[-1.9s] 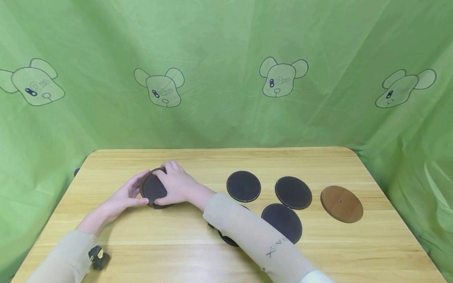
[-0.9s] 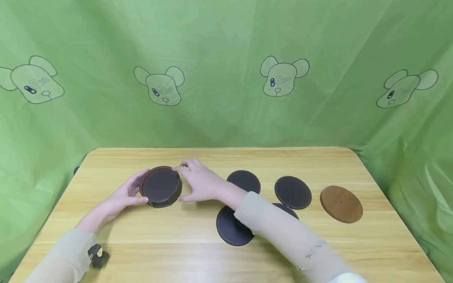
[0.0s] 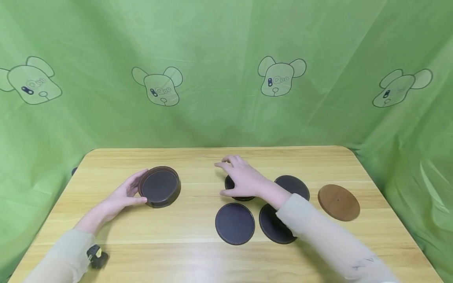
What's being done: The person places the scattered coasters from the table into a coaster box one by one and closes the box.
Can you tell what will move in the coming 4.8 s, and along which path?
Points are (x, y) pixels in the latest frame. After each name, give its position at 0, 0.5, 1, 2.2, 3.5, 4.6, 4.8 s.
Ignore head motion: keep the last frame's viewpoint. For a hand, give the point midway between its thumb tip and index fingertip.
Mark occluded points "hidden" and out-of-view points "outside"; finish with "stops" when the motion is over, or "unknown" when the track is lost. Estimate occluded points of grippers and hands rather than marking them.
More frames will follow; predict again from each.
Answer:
dark round leather coaster: (241, 186) (241, 186) (241, 185) (241, 185) (227, 176) (197, 174) (192, 174)
right hand: (229, 177) (242, 180) (245, 182) (246, 184) (233, 176) (204, 173) (199, 175)

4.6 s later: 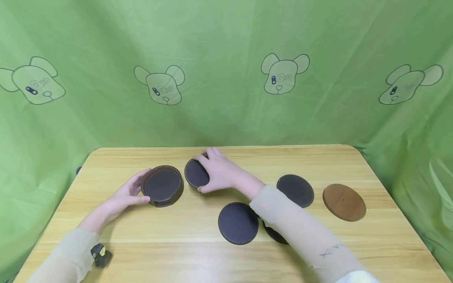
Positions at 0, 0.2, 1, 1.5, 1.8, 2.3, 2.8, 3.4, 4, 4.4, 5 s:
dark round leather coaster: (200, 173) (194, 174) (174, 178) (165, 180) (162, 181) stops
right hand: (207, 173) (202, 174) (183, 177) (174, 179) (170, 182) (169, 185) (168, 185) (170, 182) (179, 181) (188, 182) (207, 191)

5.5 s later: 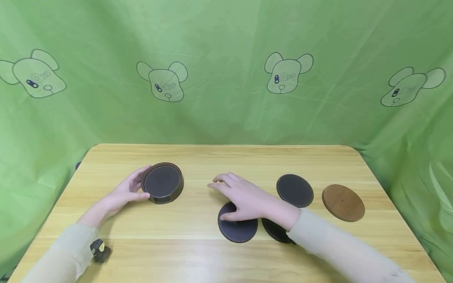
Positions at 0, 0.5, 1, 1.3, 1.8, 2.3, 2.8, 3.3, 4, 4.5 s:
dark round leather coaster: (238, 222) (238, 222) (238, 222) (237, 219) (238, 219) (239, 219) (238, 219) (231, 211) (217, 201) (205, 195)
right hand: (226, 199) (237, 211) (241, 221) (242, 225) (242, 224) (242, 224) (241, 223) (235, 215) (221, 202) (209, 196)

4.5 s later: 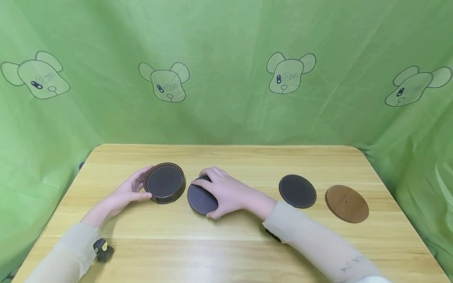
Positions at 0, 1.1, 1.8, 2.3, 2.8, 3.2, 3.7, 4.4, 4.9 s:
dark round leather coaster: (205, 196) (172, 184) (162, 181) (161, 181) (161, 182) (162, 182) stops
right hand: (211, 197) (181, 184) (170, 180) (169, 181) (169, 182) (171, 183) (175, 181) (204, 170) (226, 166)

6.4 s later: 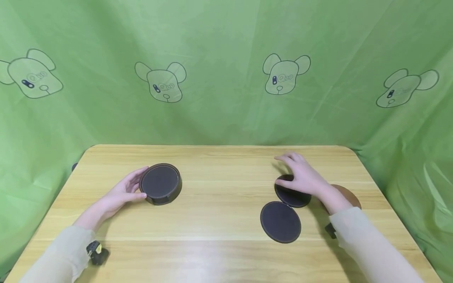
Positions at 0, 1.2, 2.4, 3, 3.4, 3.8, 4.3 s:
dark round leather coaster: (293, 191) (293, 190) (292, 188) (291, 186) (290, 185) (289, 182) (279, 177)
right hand: (285, 169) (299, 188) (299, 187) (296, 185) (296, 184) (295, 181) (287, 174)

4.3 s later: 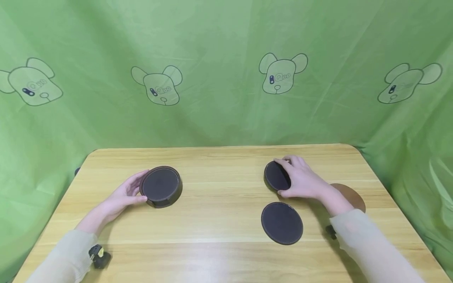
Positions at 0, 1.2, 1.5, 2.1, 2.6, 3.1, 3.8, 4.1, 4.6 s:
dark round leather coaster: (280, 177) (243, 165) (236, 165) (223, 165) (208, 165) (193, 167) (174, 174) (167, 179) (160, 183)
right hand: (287, 174) (251, 163) (245, 163) (231, 163) (217, 163) (204, 166) (184, 173) (178, 178) (171, 182)

